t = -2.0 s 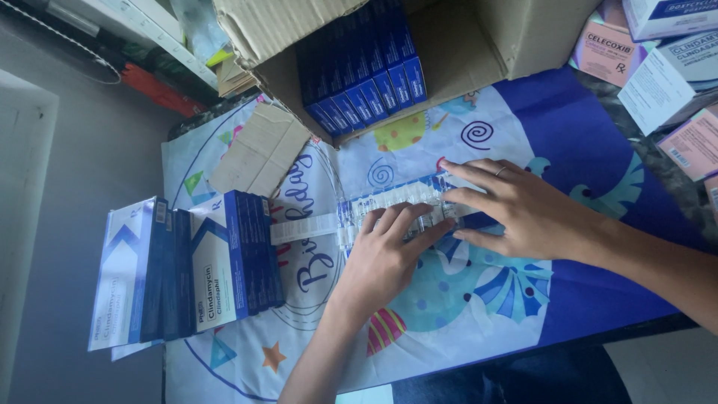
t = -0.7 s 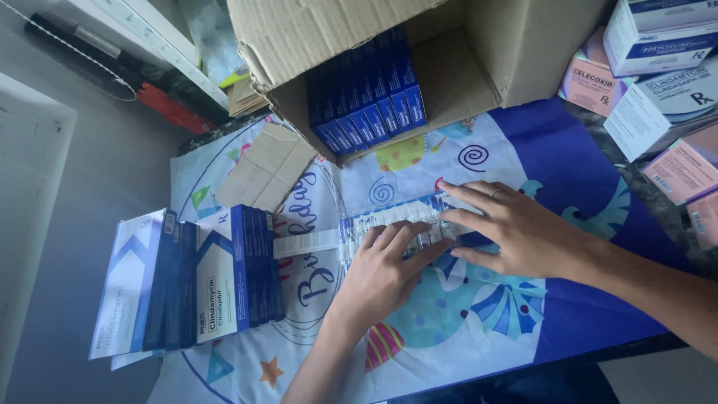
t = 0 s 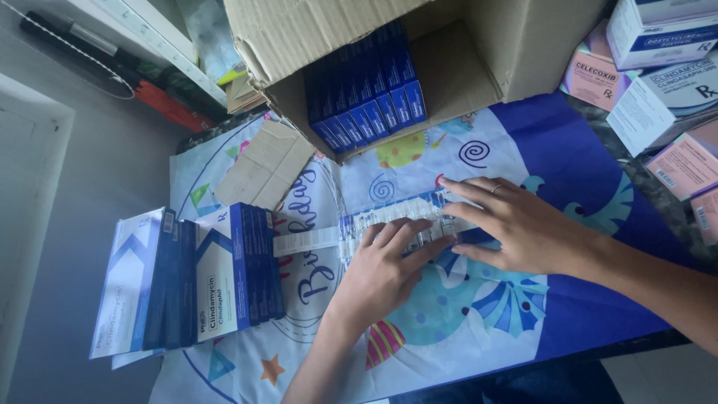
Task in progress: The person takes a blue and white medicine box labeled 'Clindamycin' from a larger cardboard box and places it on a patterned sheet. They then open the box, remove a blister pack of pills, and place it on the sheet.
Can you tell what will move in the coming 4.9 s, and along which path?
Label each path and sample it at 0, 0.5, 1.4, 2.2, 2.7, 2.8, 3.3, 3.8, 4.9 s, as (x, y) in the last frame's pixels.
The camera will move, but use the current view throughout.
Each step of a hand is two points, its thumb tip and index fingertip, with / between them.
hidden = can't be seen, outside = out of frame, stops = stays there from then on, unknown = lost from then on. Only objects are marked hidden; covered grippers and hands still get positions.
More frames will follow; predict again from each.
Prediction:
left hand: (418, 270)/(452, 237) (419, 268)/(456, 238) (418, 270)/(453, 239) (423, 255)/(428, 218) (424, 256)/(429, 218) (425, 256)/(433, 217) (413, 260)/(437, 216) (419, 254)/(428, 218) (417, 256)/(440, 216)

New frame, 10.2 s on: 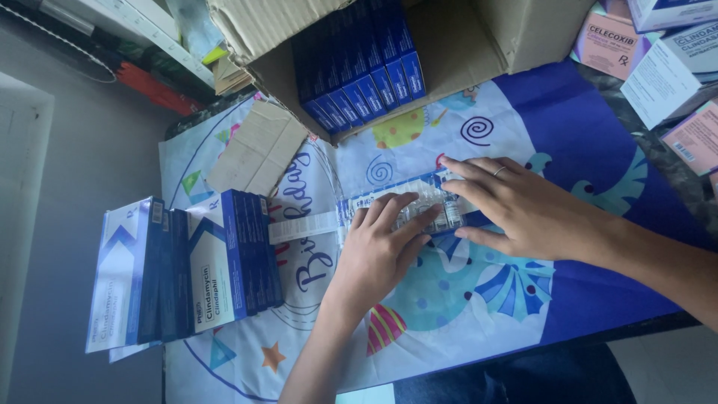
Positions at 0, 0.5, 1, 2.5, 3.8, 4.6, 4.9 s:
left hand: (426, 238)/(439, 207) (426, 241)/(432, 198) (423, 240)/(419, 199) (424, 240)/(418, 198) (428, 241)/(409, 193) (426, 243)/(415, 196) (430, 242)/(408, 198)
right hand: (461, 239)/(446, 179) (460, 239)/(450, 180) (456, 253)/(436, 215) (461, 246)/(441, 199) (460, 269)/(423, 233) stops

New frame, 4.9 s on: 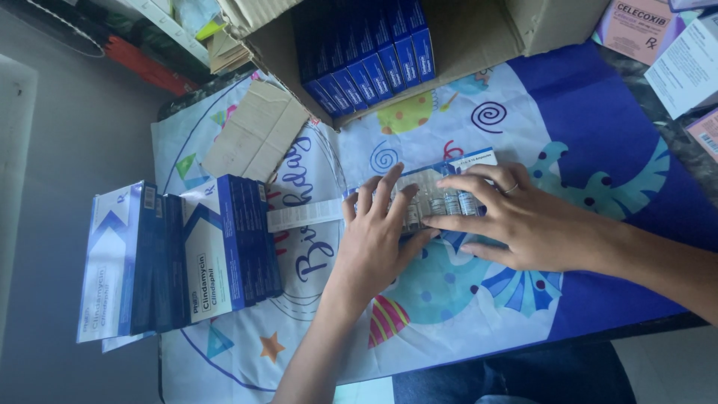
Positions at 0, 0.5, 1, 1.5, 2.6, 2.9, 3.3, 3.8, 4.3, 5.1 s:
left hand: (435, 233)/(413, 187) (431, 233)/(416, 188) (433, 234)/(419, 186) (430, 232)/(420, 186) (430, 233)/(420, 187) (430, 232)/(420, 187) (430, 234)/(419, 190) (433, 235)/(422, 189) (435, 235)/(425, 188) (434, 236)/(430, 192)

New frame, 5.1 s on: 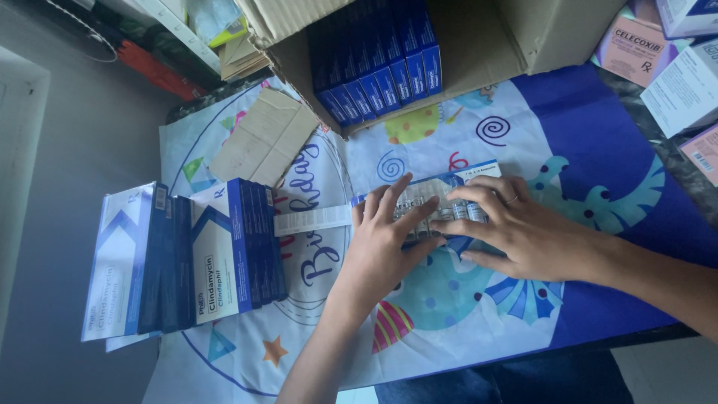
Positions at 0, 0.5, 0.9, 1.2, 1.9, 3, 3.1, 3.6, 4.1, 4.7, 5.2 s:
left hand: (439, 244)/(437, 201) (439, 245)/(431, 205) (441, 245)/(436, 204) (442, 244)/(431, 202) (441, 244)/(435, 205) (437, 244)/(435, 202) (434, 247)/(429, 197) (425, 249)/(415, 209) (423, 245)/(415, 209) (422, 245)/(417, 210) (422, 246)/(421, 211)
right hand: (468, 262)/(437, 224) (468, 264)/(433, 226) (468, 264)/(442, 225) (468, 264)/(439, 222) (468, 262)/(439, 222) (468, 264)/(439, 222) (470, 264)/(439, 222) (468, 262)/(436, 223) (467, 267)/(434, 229) (465, 270)/(426, 234) (463, 268)/(426, 234)

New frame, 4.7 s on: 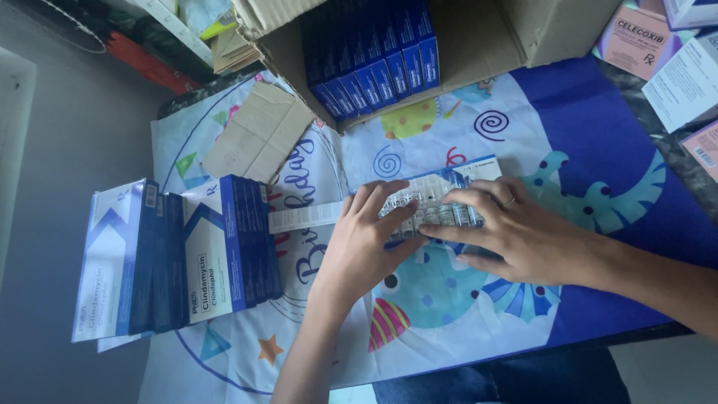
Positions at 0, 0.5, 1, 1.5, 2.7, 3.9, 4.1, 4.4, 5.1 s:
left hand: (420, 243)/(416, 208) (420, 244)/(420, 208) (419, 244)/(420, 207) (420, 243)/(417, 206) (429, 243)/(399, 164) (429, 250)/(418, 207) (426, 250)/(420, 210) stops
right hand: (464, 268)/(425, 232) (461, 266)/(425, 232) (459, 266)/(429, 232) (461, 268)/(426, 233) (467, 243)/(444, 220) (470, 257)/(441, 235) stops

